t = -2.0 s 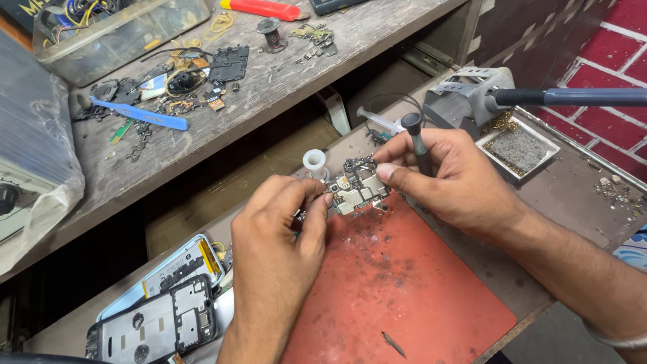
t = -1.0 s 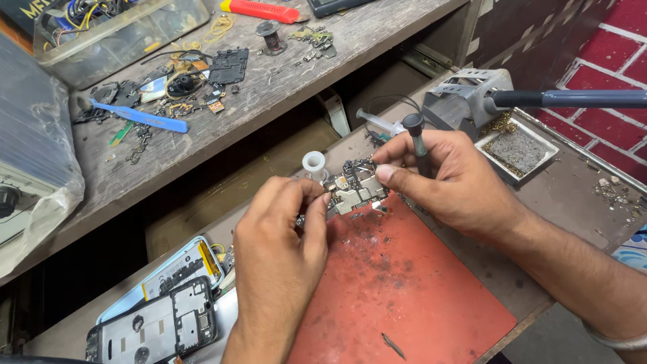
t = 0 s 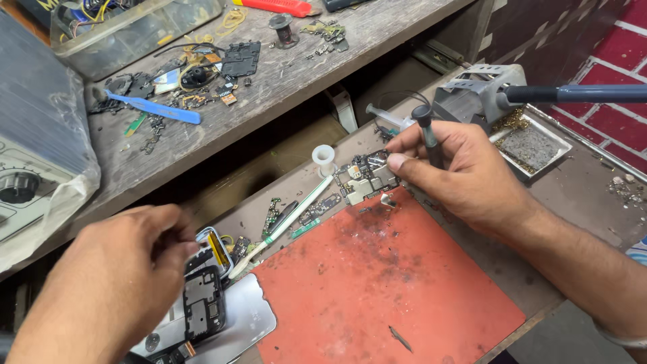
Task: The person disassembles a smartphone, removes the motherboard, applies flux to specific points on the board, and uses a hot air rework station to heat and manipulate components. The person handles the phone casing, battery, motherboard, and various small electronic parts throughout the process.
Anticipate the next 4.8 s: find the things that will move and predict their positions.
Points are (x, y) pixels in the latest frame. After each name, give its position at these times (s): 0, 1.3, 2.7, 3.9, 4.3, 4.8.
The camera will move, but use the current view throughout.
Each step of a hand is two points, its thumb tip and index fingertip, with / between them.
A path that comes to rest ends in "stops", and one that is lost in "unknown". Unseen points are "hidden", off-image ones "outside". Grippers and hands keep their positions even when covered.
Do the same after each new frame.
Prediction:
smartphone motherboard: (367, 180) (369, 182) (368, 199) (365, 201) stops
black and teal precision screwdriver: (430, 136) (430, 139) (421, 149) stops
left hand: (181, 251)/(183, 240) (186, 245)/(177, 233) (327, 194)/(335, 190) (340, 199)/(345, 183) stops
right hand: (396, 162)/(389, 158) (395, 166)/(389, 159) (390, 167)/(377, 168) (396, 173)/(380, 168) (392, 175)/(377, 169) (392, 179)/(377, 172)

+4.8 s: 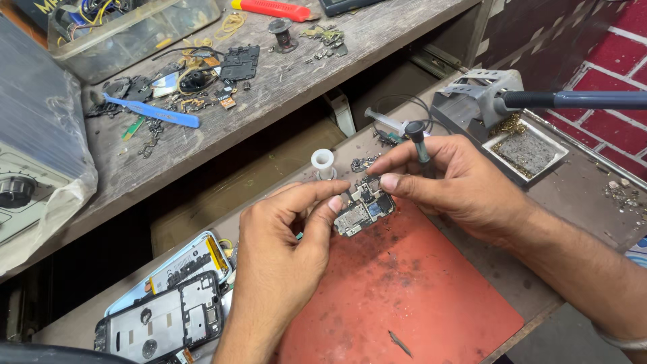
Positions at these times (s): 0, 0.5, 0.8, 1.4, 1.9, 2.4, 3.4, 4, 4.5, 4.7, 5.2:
smartphone motherboard: (363, 207) (363, 205) (360, 217) (357, 244) (357, 240) (356, 237) (349, 250) (351, 246) (353, 245) (353, 243) (365, 242)
black and teal precision screwdriver: (422, 152) (421, 150) (413, 161) (414, 154) (411, 156) (413, 145) (388, 193) (408, 178) (400, 191) (397, 189) (465, 101)
left hand: (336, 202)/(344, 186) (356, 228)/(344, 180) (351, 248)/(336, 208) (350, 277)/(334, 240) (349, 265)/(335, 240) (351, 261)/(336, 232) (340, 273)/(328, 245) (342, 270)/(330, 239) (345, 269)/(331, 241) (345, 268)/(330, 243) (363, 256)/(347, 228)
right hand: (391, 182)/(375, 175) (391, 180)/(376, 174) (384, 191)/(371, 184) (385, 177)/(378, 179) (385, 179)/(378, 179) (394, 158)/(381, 166) (395, 200)/(380, 185) (411, 189)/(393, 173) (392, 211)/(385, 192) (395, 199)/(391, 184) (443, 109)/(442, 120)

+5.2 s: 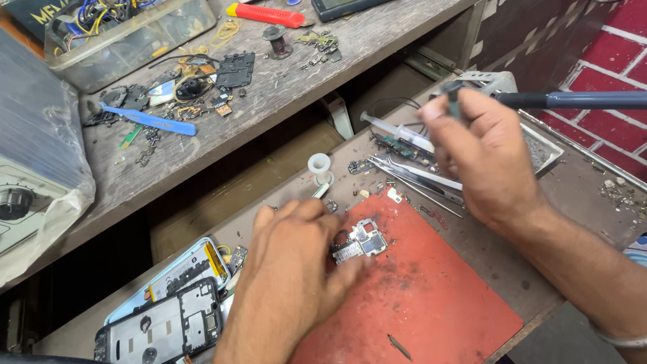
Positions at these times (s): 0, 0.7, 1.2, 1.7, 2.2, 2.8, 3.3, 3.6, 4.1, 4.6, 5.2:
black and teal precision screwdriver: (454, 105) (560, 77) (468, 117) (426, 160) (405, 194) (384, 200) (382, 207) stops
flux syringe: (397, 131) (435, 143) (424, 115) (365, 141) (342, 182) (294, 191) (301, 192) stops
left hand: (358, 260)/(342, 232) (397, 135)/(426, 127) (390, 129)/(405, 116) (374, 152)/(297, 57) (350, 190)/(278, 111) (304, 194)/(233, 140) (307, 197)/(246, 142) (309, 198)/(250, 143) (311, 194)/(254, 141) (305, 197)/(249, 141) (308, 195)/(256, 140)
right hand: (433, 113)/(432, 124) (550, 62)/(499, 83) (438, 113)/(442, 93) (385, 167)/(375, 160) (369, 206)/(357, 184) (375, 213)/(373, 201) (371, 223)/(369, 206) (370, 222)/(368, 208) (366, 224)/(370, 206) (374, 223)/(366, 208) (368, 224)/(366, 204)

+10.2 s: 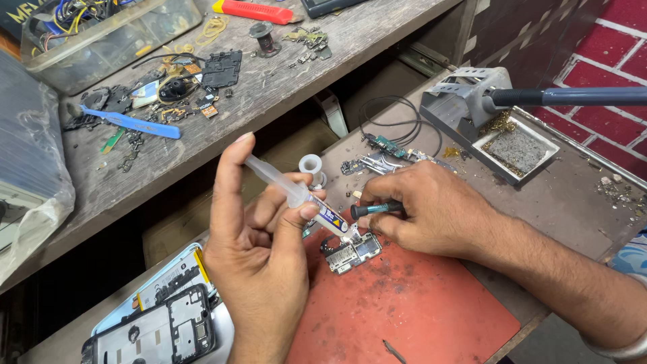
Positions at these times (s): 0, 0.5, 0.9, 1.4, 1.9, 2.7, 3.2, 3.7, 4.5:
flux syringe: (298, 195) (309, 202) (312, 203) (302, 205) (311, 203) (304, 204) (303, 203) (300, 200) (308, 197)
left hand: (301, 203)/(243, 141) (313, 212)/(258, 145) (316, 213)/(261, 146) (307, 217)/(253, 150) (314, 213)/(261, 146) (307, 214)/(251, 146) (307, 212)/(252, 144) (301, 209)/(249, 144) (308, 207)/(257, 141)

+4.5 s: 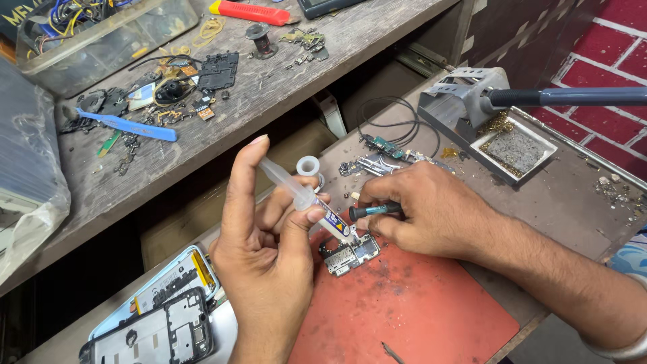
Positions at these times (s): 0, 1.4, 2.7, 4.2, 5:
flux syringe: (305, 198) (300, 202) (310, 203) (292, 200) (302, 201)
left hand: (305, 209)/(254, 143) (300, 209)/(249, 146) (314, 213)/(260, 146) (293, 207)/(234, 144) (303, 209)/(252, 144)

